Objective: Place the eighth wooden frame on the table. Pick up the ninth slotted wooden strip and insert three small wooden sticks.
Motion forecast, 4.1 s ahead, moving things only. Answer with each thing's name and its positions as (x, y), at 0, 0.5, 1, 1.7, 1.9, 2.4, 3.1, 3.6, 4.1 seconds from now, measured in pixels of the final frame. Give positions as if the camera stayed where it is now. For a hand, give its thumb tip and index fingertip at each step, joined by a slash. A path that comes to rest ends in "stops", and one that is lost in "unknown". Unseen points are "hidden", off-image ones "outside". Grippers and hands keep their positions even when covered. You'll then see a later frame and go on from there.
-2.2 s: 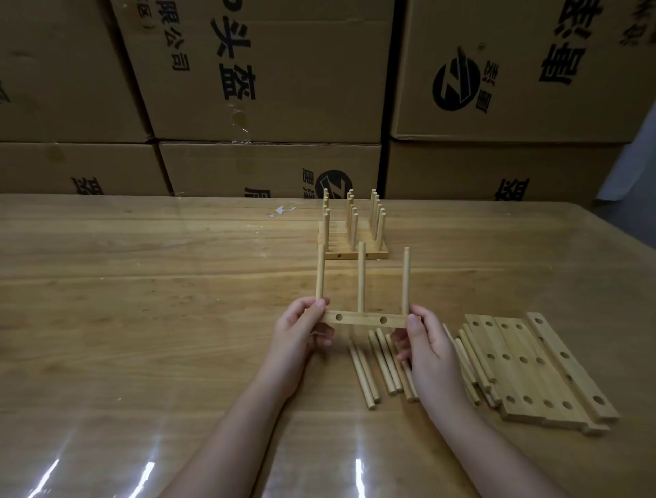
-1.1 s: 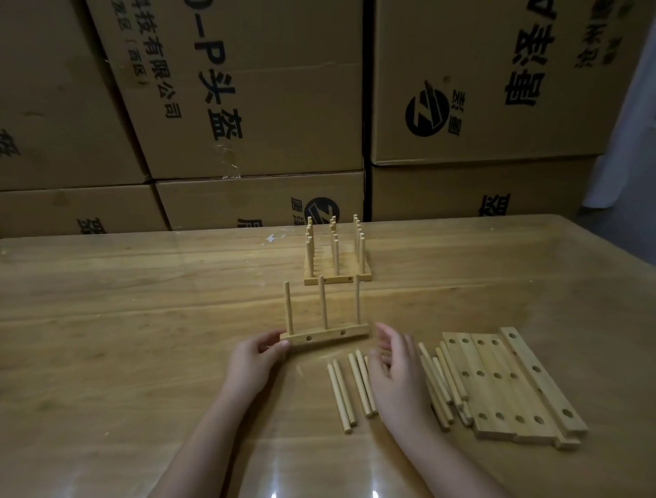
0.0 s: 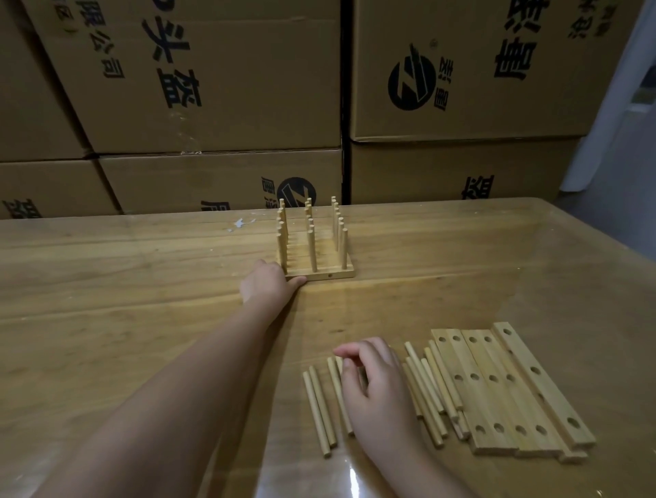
wooden strip with holes: (540, 378) (540, 378) (540, 378) (540, 378) (540, 378) (511, 368) (286, 397) (244, 363) (248, 362)
small wooden stick: (323, 406) (323, 406) (323, 406) (323, 406) (323, 406) (323, 406) (315, 402) (310, 399) (320, 393)
small wooden stick: (317, 414) (317, 414) (317, 414) (303, 440) (279, 447) stops
left hand: (302, 273)/(275, 281) (300, 268)/(272, 272) (284, 316)/(287, 316) (335, 382)/(327, 352) (309, 370)/(326, 367) (291, 358)/(307, 361) (291, 352)/(307, 367) (248, 322)/(281, 326) (250, 323)/(283, 325)
right hand: (343, 359)/(329, 355) (341, 359)/(325, 358) (344, 360)/(329, 362) (352, 366)/(336, 364) (399, 334)/(398, 313) (514, 357)/(515, 345) (309, 384)/(304, 368) (294, 422)/(302, 384) (330, 416)/(322, 395)

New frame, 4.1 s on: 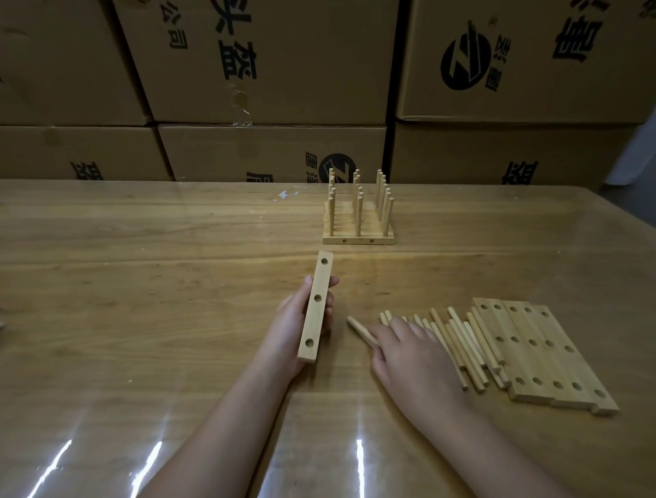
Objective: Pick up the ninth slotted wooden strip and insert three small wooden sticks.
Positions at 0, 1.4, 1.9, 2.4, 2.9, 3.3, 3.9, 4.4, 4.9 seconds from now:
wooden strip with holes: (316, 306) (342, 324) (345, 328) (346, 330) (347, 331) (347, 332) (314, 306) (305, 304) (322, 315)
small wooden stick: (373, 341) (394, 307) (402, 312) (404, 314) (405, 317) (405, 319) (330, 243) (303, 238) (370, 267)
small wooden stick: (368, 339) (368, 339) (368, 339) (368, 339) (368, 339) (368, 339) (366, 337) (363, 332) (359, 320)
left hand: (314, 275)/(341, 281) (351, 297)/(365, 282) (355, 303)/(370, 286) (357, 305)/(370, 286) (363, 307)/(374, 288) (362, 307)/(373, 287) (312, 276)/(327, 270) (307, 277)/(321, 268) (326, 282)/(345, 287)
right hand: (380, 361)/(374, 343) (395, 320)/(389, 299) (399, 322)/(393, 307) (399, 324)/(394, 309) (401, 319)/(391, 306) (404, 318)/(387, 313) (371, 337)/(373, 324) (370, 341)/(376, 336) (374, 336)/(359, 318)

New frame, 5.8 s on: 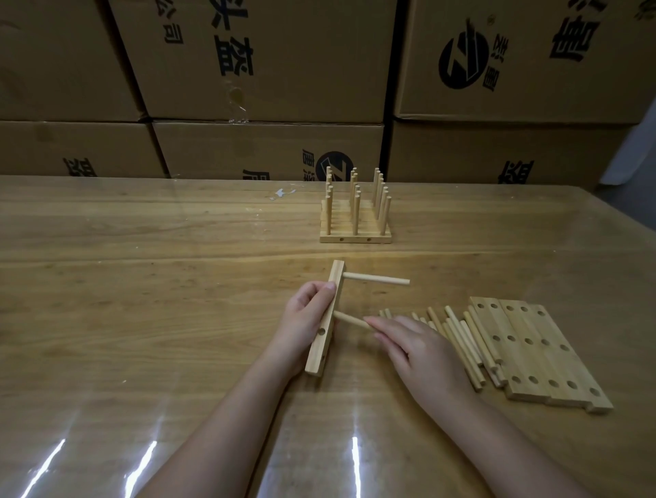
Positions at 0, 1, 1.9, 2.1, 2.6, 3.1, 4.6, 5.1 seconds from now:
wooden strip with holes: (325, 317) (332, 323) (335, 327) (332, 324) (325, 315) (327, 315) (317, 309) (320, 313)
small wooden stick: (376, 278) (385, 290) (389, 295) (385, 292) (364, 263) (365, 264) (353, 259) (361, 266)
small wooden stick: (365, 325) (372, 332) (374, 336) (371, 332) (363, 302) (366, 302) (356, 296) (361, 305)
small wooden stick: hidden hidden hidden hidden hidden (448, 322) (354, 352) (357, 355)
left hand: (334, 286)/(340, 294) (344, 291)/(347, 297) (347, 296)/(350, 301) (343, 291)/(345, 300) (326, 280)/(340, 293) (326, 280)/(344, 292) (310, 275)/(326, 290) (317, 277)/(331, 287)
right hand: (376, 337)/(363, 319) (380, 340)/(367, 323) (381, 335)/(366, 321) (378, 333)/(363, 319) (469, 332)/(465, 307) (438, 315)/(443, 302) (361, 363)/(345, 344) (362, 369)/(346, 350)

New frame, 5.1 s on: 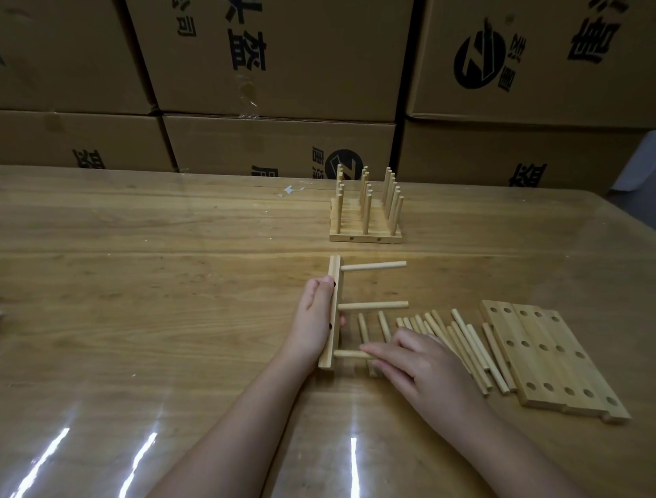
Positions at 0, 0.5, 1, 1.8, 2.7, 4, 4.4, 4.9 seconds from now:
wooden strip with holes: (331, 312) (331, 313) (334, 315) (330, 312) (334, 313) (340, 314) (340, 312) (361, 296)
small wooden stick: (374, 266) (375, 268) (381, 275) (375, 272) (384, 276) (394, 274) (395, 275) (345, 233)
small wooden stick: (373, 305) (374, 308) (376, 316) (372, 312) (379, 316) (385, 322) (385, 322) (380, 257)
small wooden stick: (369, 355) (368, 357) (370, 360) (367, 361) (370, 365) (373, 371) (373, 368) (422, 283)
left hand: (329, 276)/(343, 286) (329, 277)/(343, 288) (332, 278)/(344, 290) (325, 277)/(337, 285) (337, 278)/(348, 289) (342, 279)/(351, 279) (338, 282)/(346, 274) (344, 275)/(342, 278)
right hand: (374, 370)/(358, 350) (373, 375)/(359, 353) (369, 377)/(359, 361) (361, 363)/(347, 348) (360, 370)/(364, 373) (364, 366)/(358, 376) (361, 365)/(357, 368) (395, 330)/(411, 283)

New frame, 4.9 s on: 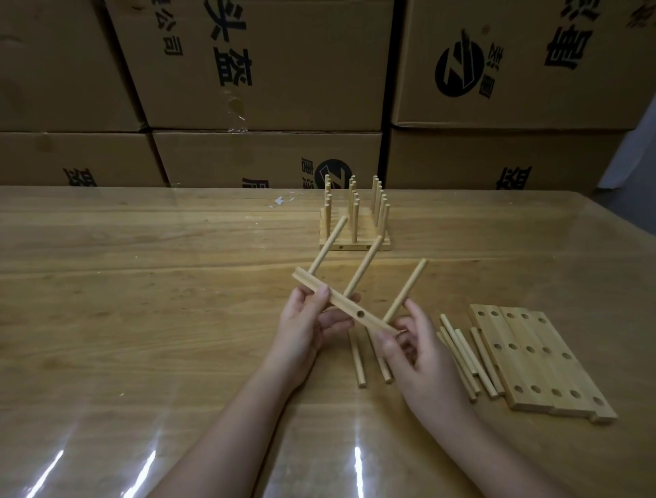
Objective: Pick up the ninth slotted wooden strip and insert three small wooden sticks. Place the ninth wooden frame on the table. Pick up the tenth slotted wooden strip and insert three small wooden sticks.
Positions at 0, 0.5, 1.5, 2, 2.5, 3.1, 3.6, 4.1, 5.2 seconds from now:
wooden strip with holes: (346, 305) (361, 319) (350, 276) (354, 253) stops
wooden strip with holes: (500, 353) (500, 353) (500, 353) (500, 353) (500, 353) (500, 353) (500, 353) (497, 354) (485, 355)
small wooden stick: (328, 244) (320, 274) (318, 246) (324, 230) (325, 228) stops
small wooden stick: (364, 266) (362, 277) (353, 246) (354, 229) stops
small wooden stick: (405, 291) (409, 278) (387, 246) (384, 228) stops
left hand: (330, 285)/(329, 288) (321, 286)/(332, 295) (326, 277)/(326, 267) (334, 251)/(324, 248) (334, 248)/(322, 244) (330, 247)/(323, 245) (355, 318)/(355, 327) (354, 332)/(358, 333) (360, 328)/(364, 331)
right hand: (379, 338)/(396, 291) (404, 317)/(408, 287) (394, 326)/(390, 301) (385, 340)/(382, 326) (386, 335)/(379, 318) (385, 332)/(379, 315) (412, 337)/(397, 330) (479, 325)/(489, 317) (475, 329)/(481, 304)

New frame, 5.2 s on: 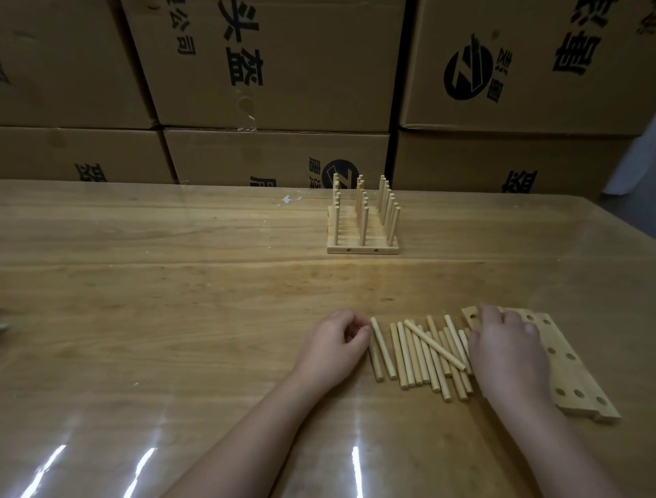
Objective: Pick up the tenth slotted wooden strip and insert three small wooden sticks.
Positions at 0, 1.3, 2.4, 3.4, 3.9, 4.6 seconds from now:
wooden strip with holes: (490, 354) (329, 305) (353, 317) (356, 320) (357, 322) (363, 323)
small wooden stick: (374, 353) (371, 345) (401, 301) (411, 309) (413, 314) (415, 317)
left hand: (368, 325)/(371, 328) (326, 284)/(350, 284) (356, 305)/(367, 279) (362, 311)/(373, 283) (363, 313)/(375, 286) (375, 316)/(384, 286)
right hand: (481, 328)/(487, 304) (362, 354)/(357, 321) (410, 319)/(401, 304) (426, 325)/(417, 310) (423, 321)/(408, 325) (419, 332)/(419, 326)

